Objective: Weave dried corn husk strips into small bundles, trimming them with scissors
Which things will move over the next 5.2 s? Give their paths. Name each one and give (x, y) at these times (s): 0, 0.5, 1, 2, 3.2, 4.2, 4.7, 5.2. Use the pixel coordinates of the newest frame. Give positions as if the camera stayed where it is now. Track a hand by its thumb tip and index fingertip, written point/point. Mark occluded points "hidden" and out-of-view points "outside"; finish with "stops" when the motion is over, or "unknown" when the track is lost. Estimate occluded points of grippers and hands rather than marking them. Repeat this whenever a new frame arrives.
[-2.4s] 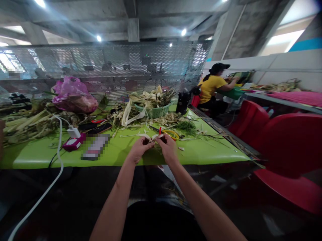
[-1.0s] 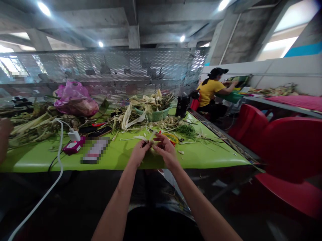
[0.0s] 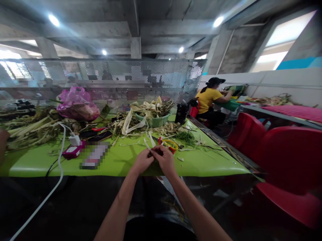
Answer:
woven corn husk strips: (152, 149) (155, 150) (154, 151) (150, 152) (149, 144) (159, 146) (158, 148) (156, 149)
left hand: (154, 156)/(157, 152) (156, 154)/(160, 155) (155, 155)/(157, 159) (154, 153)/(154, 150) (148, 146)/(146, 147) (153, 154)/(152, 143) (150, 154)/(154, 151) (156, 151)/(157, 148)
right hand: (152, 150)/(153, 150) (155, 147)/(155, 146) (161, 148)/(159, 148) (156, 151)/(155, 152) (157, 149)/(158, 144) (156, 147)/(157, 147) (157, 148)/(158, 148) (161, 145)/(156, 147)

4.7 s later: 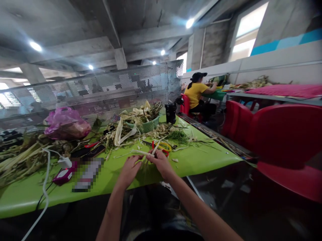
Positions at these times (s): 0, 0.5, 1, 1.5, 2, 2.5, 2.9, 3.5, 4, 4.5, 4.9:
woven corn husk strips: (149, 155) (147, 155) (144, 156) (139, 155) (148, 157) (145, 159) (152, 161) (143, 154) (145, 157) (145, 157) (143, 156)
left hand: (142, 162)/(146, 158) (147, 158)/(149, 154) (145, 156)/(147, 157) (138, 155)/(139, 156) (146, 157)/(149, 159) (145, 161)/(148, 161) (152, 170)/(155, 174) (144, 156)/(145, 153) (144, 157)/(146, 157) stops

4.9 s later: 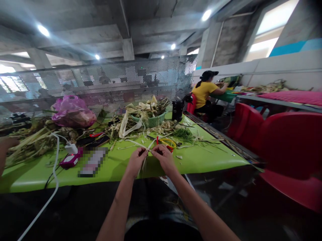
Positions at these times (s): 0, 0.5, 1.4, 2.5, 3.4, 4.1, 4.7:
woven corn husk strips: (148, 150) (151, 152) (149, 152) (149, 149) (149, 151) (148, 151) (153, 154)
left hand: (149, 151)/(149, 151) (152, 155)/(153, 155) (149, 154)/(150, 152) (149, 148)/(149, 150) (148, 148)/(149, 150) (149, 150)/(148, 151) (156, 156)/(156, 155)

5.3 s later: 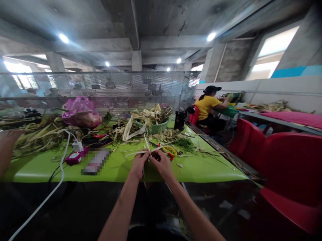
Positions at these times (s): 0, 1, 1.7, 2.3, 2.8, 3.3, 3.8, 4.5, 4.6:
left hand: (150, 151)/(150, 152) (152, 153)/(151, 153) (151, 153)/(150, 154) (150, 153)/(150, 154) (151, 154)/(150, 155) (151, 154)/(151, 155) (148, 151)/(147, 152) (153, 157)/(153, 155) (153, 157)/(153, 156)

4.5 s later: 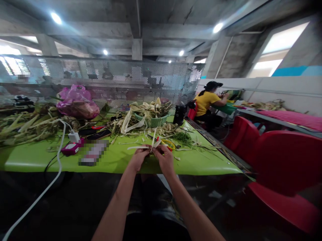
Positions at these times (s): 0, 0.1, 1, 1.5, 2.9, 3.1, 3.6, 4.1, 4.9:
left hand: (152, 150)/(152, 148) (152, 150)/(153, 149) (149, 145)/(147, 145) (150, 146)/(148, 146) (149, 146)/(145, 144) (152, 150)/(149, 147) (152, 149)/(150, 148) (152, 150)/(152, 149) (153, 149)/(152, 150)
right hand: (154, 148)/(153, 149) (155, 148)/(154, 149) (161, 146)/(154, 151) (151, 152)/(150, 152) (149, 154)/(147, 153) (154, 149)/(152, 148) (155, 147)/(155, 147) (154, 150)/(155, 148) (157, 146)/(156, 146)

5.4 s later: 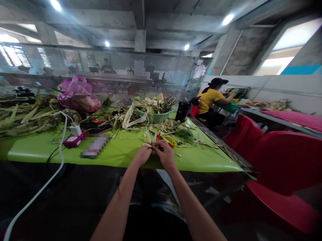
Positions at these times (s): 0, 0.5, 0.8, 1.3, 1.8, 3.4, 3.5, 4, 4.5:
right hand: (153, 146)/(153, 146) (155, 146)/(155, 145) (158, 144)/(160, 144) (158, 145)/(158, 144) (159, 142)/(158, 140) (158, 147)/(154, 146) (159, 147)/(155, 148) (154, 144)/(154, 144) (149, 146)/(150, 151)

